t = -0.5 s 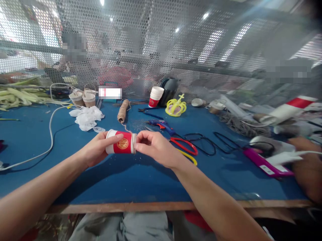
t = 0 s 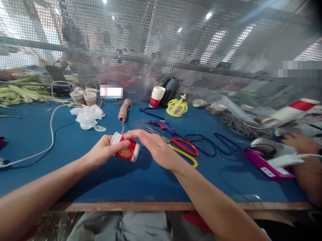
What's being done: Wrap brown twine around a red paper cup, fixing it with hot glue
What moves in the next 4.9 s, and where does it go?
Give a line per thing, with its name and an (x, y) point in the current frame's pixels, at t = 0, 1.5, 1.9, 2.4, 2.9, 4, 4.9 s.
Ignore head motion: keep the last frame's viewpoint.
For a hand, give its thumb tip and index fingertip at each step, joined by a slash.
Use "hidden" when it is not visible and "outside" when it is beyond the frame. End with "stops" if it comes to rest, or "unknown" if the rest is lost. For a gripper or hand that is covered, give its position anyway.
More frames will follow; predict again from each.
red and white paper cup: (125, 148) (116, 137) (115, 135) stops
blue hot glue gun: (163, 126) (159, 125) (155, 137) (153, 138) (154, 138) (158, 137) (161, 138)
brown twine strand: (123, 132) (114, 125) stops
left hand: (130, 142)/(129, 147) (120, 128)/(118, 135) (118, 126)/(116, 132) (118, 126)/(117, 133) (119, 126)/(118, 133) (120, 128)/(118, 135) (121, 130)/(120, 137)
right hand: (138, 133)/(125, 138) (151, 136)/(149, 140) (148, 146)/(155, 152) (148, 147)/(149, 148) (148, 148)/(157, 153) (152, 147)/(160, 153) (153, 147)/(163, 154)

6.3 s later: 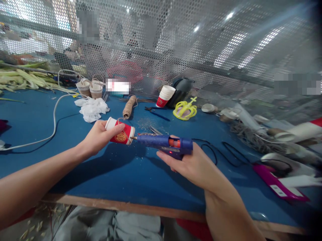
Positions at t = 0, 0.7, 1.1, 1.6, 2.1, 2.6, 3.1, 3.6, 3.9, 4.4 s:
red and white paper cup: (121, 133) (120, 133) (121, 132) (122, 132) (122, 132) (120, 131) (121, 134) (127, 141) stops
blue hot glue gun: (167, 143) (166, 144) (171, 139) (172, 137) (172, 138) (177, 126) (170, 120) (178, 128) stops
brown twine strand: (120, 120) (120, 120) (120, 120) (121, 121) (121, 121) (120, 119) (120, 122) (126, 127) (132, 118) (146, 120)
left hand: (125, 126)/(122, 133) (125, 124)/(122, 132) (126, 127)/(123, 135) (127, 129)/(125, 137) (126, 130)/(123, 137) (125, 125)/(122, 132) (126, 127)/(124, 135) (131, 139)/(128, 147) (133, 139)/(128, 145) (133, 138)/(130, 141)
right hand: (157, 151)/(161, 152) (157, 153)/(162, 154) (160, 149)/(169, 157) (161, 146)/(163, 150) (161, 146)/(168, 154) (168, 138)/(165, 140) (168, 121)/(169, 127) (134, 121)/(128, 134) (131, 124)/(131, 125) (143, 127)/(140, 125)

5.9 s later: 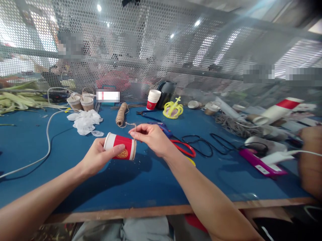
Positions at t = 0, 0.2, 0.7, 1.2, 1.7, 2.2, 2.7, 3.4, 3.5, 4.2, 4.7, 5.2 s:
red and white paper cup: (120, 147) (120, 146) (118, 145) (115, 143) (114, 141) (115, 142) (115, 141) (117, 141) (118, 141) (119, 142) (123, 140) (121, 145)
brown twine strand: (134, 127) (134, 126) (127, 133) (123, 132) (123, 130) (123, 132) (123, 131) (126, 131) (127, 131) (128, 131) (130, 130) (127, 135)
left hand: (125, 146)/(124, 148) (125, 146)/(124, 148) (123, 139)/(122, 140) (119, 134)/(119, 138) (119, 135)/(119, 138) (119, 134)/(119, 137) (119, 135)/(120, 139) (122, 143)/(123, 144) (123, 144)/(124, 145) (123, 150)/(125, 150) (124, 144)/(127, 142) (125, 144)/(126, 146)
right hand: (129, 134)/(129, 134) (129, 134)/(129, 134) (132, 128)/(133, 132) (128, 145)/(130, 144) (128, 145)/(130, 144) (128, 146)/(130, 145) (129, 145)/(131, 145) (132, 142)/(134, 144) (132, 143)/(134, 144) (134, 144)/(136, 144) (135, 143)/(138, 144) (137, 133)/(131, 134)

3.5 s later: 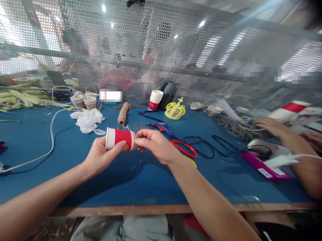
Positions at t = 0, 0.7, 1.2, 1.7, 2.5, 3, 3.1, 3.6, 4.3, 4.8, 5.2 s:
red and white paper cup: (120, 139) (121, 140) (125, 138) (123, 143) (130, 164) (122, 143) (122, 142) (119, 139) stops
blue hot glue gun: (162, 127) (162, 127) (162, 127) (162, 127) (162, 127) (161, 126) (161, 125) (161, 119) (156, 137) (156, 139) (155, 143)
brown twine strand: (129, 130) (130, 130) (132, 129) (130, 134) (125, 147) (118, 135) stops
left hand: (125, 142)/(126, 143) (125, 148)/(127, 148) (127, 142)/(129, 140) (127, 142)/(128, 144) (135, 153)/(127, 166) (123, 137)/(123, 148) (123, 136)/(121, 148) (120, 129)/(121, 139) stops
right hand: (134, 141)/(136, 143) (136, 142)/(138, 143) (137, 142)/(140, 143) (139, 131)/(133, 132) (130, 137)/(121, 141) unknown

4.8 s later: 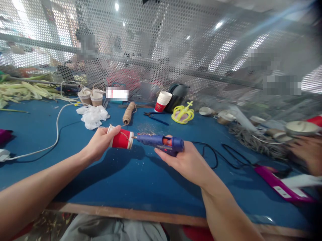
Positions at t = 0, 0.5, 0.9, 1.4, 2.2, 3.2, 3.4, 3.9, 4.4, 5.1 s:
blue hot glue gun: (162, 143) (161, 147) (162, 147) (166, 143) (165, 147) (167, 146) (169, 143) stops
left hand: (123, 126)/(124, 137) (123, 127)/(124, 137) (123, 127)/(125, 137) (124, 131)/(123, 144) (123, 130)/(123, 143) (123, 129)/(124, 142) (124, 132)/(125, 144) (124, 133)/(122, 146) stops
right hand: (156, 150)/(160, 153) (157, 153)/(160, 155) (158, 153)/(164, 158) (160, 149)/(163, 151) (160, 154)/(162, 157) (161, 153)/(166, 156) (162, 150)/(166, 153) (163, 150)/(169, 154) (163, 151)/(171, 156) (163, 153)/(168, 157)

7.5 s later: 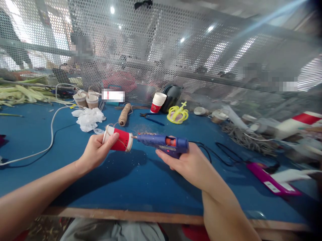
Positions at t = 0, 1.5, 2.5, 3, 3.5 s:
red and white paper cup: (119, 139) (120, 141) (122, 146) (126, 154) (125, 153)
blue hot glue gun: (165, 143) (163, 140) (164, 134) (165, 132) hidden
brown twine strand: (119, 139) (120, 141) (122, 145) (130, 140) (143, 130)
left hand: (117, 136)/(116, 148) (118, 136)/(118, 148) (122, 139)/(121, 152) (129, 146)/(122, 161) (128, 143)/(126, 154)
right hand: (156, 151)/(161, 155) (156, 147)/(163, 155) (149, 125)/(151, 131) (124, 130)/(123, 133) (143, 122)/(141, 125)

